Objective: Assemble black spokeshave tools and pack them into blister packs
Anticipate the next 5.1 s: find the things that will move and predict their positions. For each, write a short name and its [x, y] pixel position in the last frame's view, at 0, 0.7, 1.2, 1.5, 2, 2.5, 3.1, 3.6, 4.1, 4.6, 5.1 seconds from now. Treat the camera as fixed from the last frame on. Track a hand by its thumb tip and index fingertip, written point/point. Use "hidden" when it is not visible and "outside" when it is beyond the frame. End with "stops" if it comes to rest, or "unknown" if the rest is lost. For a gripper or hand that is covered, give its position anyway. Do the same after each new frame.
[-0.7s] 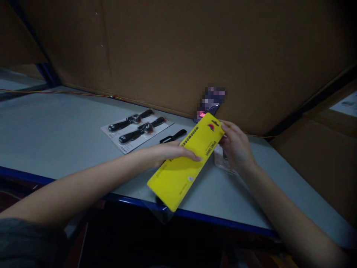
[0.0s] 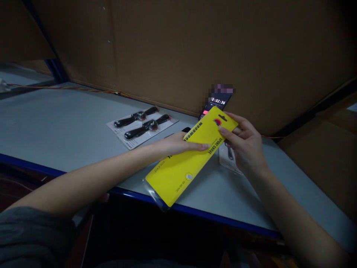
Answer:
yellow-backed packaging card: [191, 156] [184, 158] [167, 118] [153, 117] [140, 127] stops
black spokeshave in clear blister: hidden hidden [155, 128] [147, 125] [139, 121] stops
black spokeshave body: [173, 137] [173, 137] [173, 137] [173, 137] [173, 137] [176, 136] [179, 139] [182, 139] [186, 134] [186, 137] [185, 140]
flat steel blade: [207, 141] [207, 141] [207, 141] [207, 141] [207, 141] [207, 141] [207, 141] [207, 141] [207, 141] [205, 142] [204, 148]
small black cap iron: [209, 143] [209, 143] [209, 143] [209, 143] [209, 143] [209, 143] [209, 143] [212, 141] [213, 141] [215, 142] [218, 143]
left hand: [212, 148]/[208, 149] [203, 153]/[205, 146] [177, 122]/[180, 106] [156, 118]/[157, 108] [163, 124]/[154, 112] [178, 138]/[175, 127] [185, 144]/[170, 141] [188, 140]/[181, 141] [188, 130]/[189, 131] [188, 127]/[190, 132] [187, 129]/[189, 134]
right hand: [220, 129]/[225, 116] [227, 124]/[229, 112] [232, 121]/[232, 118] [232, 122]/[231, 120] [228, 124]/[225, 123] [232, 131]/[233, 133] [224, 138]/[228, 137] [206, 144]/[210, 141] [223, 134]/[213, 136] [203, 146]/[211, 143] [203, 151]/[210, 151]

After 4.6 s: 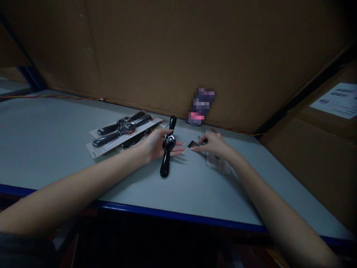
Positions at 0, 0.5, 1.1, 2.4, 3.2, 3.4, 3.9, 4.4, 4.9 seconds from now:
black spokeshave body: [169, 144] [170, 146] [179, 156] [180, 157] [174, 155] stops
flat steel blade: [193, 145] [191, 152] [185, 153] [183, 154] [179, 151] [180, 152] [179, 150] [182, 155] [180, 155]
small black cap iron: [201, 145] [202, 146] [198, 149] [198, 148] [195, 148] [197, 146] [191, 147] [182, 153] [178, 153]
left hand: [175, 133]/[177, 137] [174, 134]/[176, 138] [189, 152]/[190, 149] [187, 151]/[185, 146] [182, 151]/[180, 145] [182, 149]/[183, 148] [185, 154]/[186, 147] [181, 148]/[188, 149] [183, 147]/[186, 147]
right hand: [191, 149]/[199, 145] [190, 155]/[198, 154] [184, 156]/[191, 151] [186, 150]/[189, 153] [192, 144]/[201, 140] [192, 142]/[194, 138] [191, 142]/[196, 142] [183, 147]/[189, 148] [195, 134]/[195, 137]

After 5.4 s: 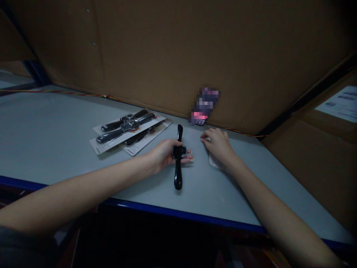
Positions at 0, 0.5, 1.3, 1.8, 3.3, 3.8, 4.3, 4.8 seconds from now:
small silver thumbscrew: [202, 139] [198, 136] [182, 149] [181, 149] [182, 150] [182, 150] [183, 148] [185, 149]
right hand: [203, 139]/[202, 139] [197, 137]/[196, 132] [184, 149]/[183, 151] [185, 150]/[182, 154] [187, 151]/[181, 155] [183, 153]/[181, 150] [185, 149]/[184, 149] [187, 150]/[189, 149]

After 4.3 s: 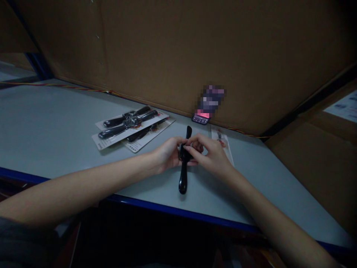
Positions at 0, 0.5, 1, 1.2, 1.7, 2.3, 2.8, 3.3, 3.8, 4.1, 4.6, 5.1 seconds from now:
small black cap iron: [185, 153] [184, 149] [184, 151] [184, 149] [185, 150] [185, 149] [185, 150] [184, 149] [185, 148] stops
left hand: [189, 144]/[197, 146] [185, 141]/[192, 144] [186, 141]/[194, 145] [185, 140]/[193, 145] [186, 141]/[193, 145] [186, 140]/[193, 144] [186, 140]/[194, 145] [185, 140]/[193, 143] [186, 152]/[190, 143] [192, 153]/[190, 140] [191, 158]/[193, 144] [191, 159]/[192, 143]
right hand: [188, 148]/[187, 148] [190, 148]/[192, 148] [190, 148]/[188, 152] [193, 147]/[195, 154] [194, 147]/[195, 154] [192, 148]/[193, 151] [194, 150]/[188, 149] [196, 150]/[188, 150] [193, 150]/[192, 150] [196, 147]/[194, 141] [193, 152]/[190, 147] [192, 148]/[194, 154]

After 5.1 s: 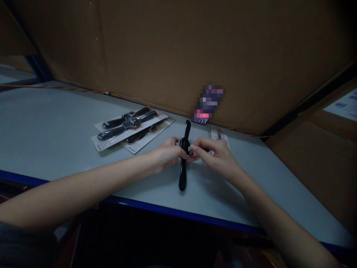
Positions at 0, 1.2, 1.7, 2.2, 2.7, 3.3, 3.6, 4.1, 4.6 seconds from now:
black spokeshave body: [184, 151] [186, 148] [185, 152] [185, 152] [182, 154] [176, 150] [177, 150] [186, 149] [184, 136]
small black cap iron: [186, 147] [188, 145] [187, 151] [188, 151] [186, 153] [179, 148] [180, 148] [182, 142] [186, 134]
clear plastic blister cover: [221, 149] [221, 149] [221, 149] [221, 149] [221, 149] [221, 150] [226, 150] [187, 151] [186, 139]
left hand: [191, 159]/[191, 143] [193, 156]/[192, 138] [193, 144]/[191, 142] [192, 145]/[195, 144] [193, 145]/[192, 144] [185, 139]/[186, 142] [182, 136]/[183, 140] [194, 140]/[195, 140] [186, 131]/[187, 124]
right hand: [191, 148]/[194, 155] [195, 156]/[193, 148] [187, 161]/[194, 152] [188, 157]/[194, 154] [196, 145]/[195, 141] [215, 141]/[222, 147] [223, 136]/[227, 144] [189, 145]/[193, 142] [195, 145]/[200, 126]

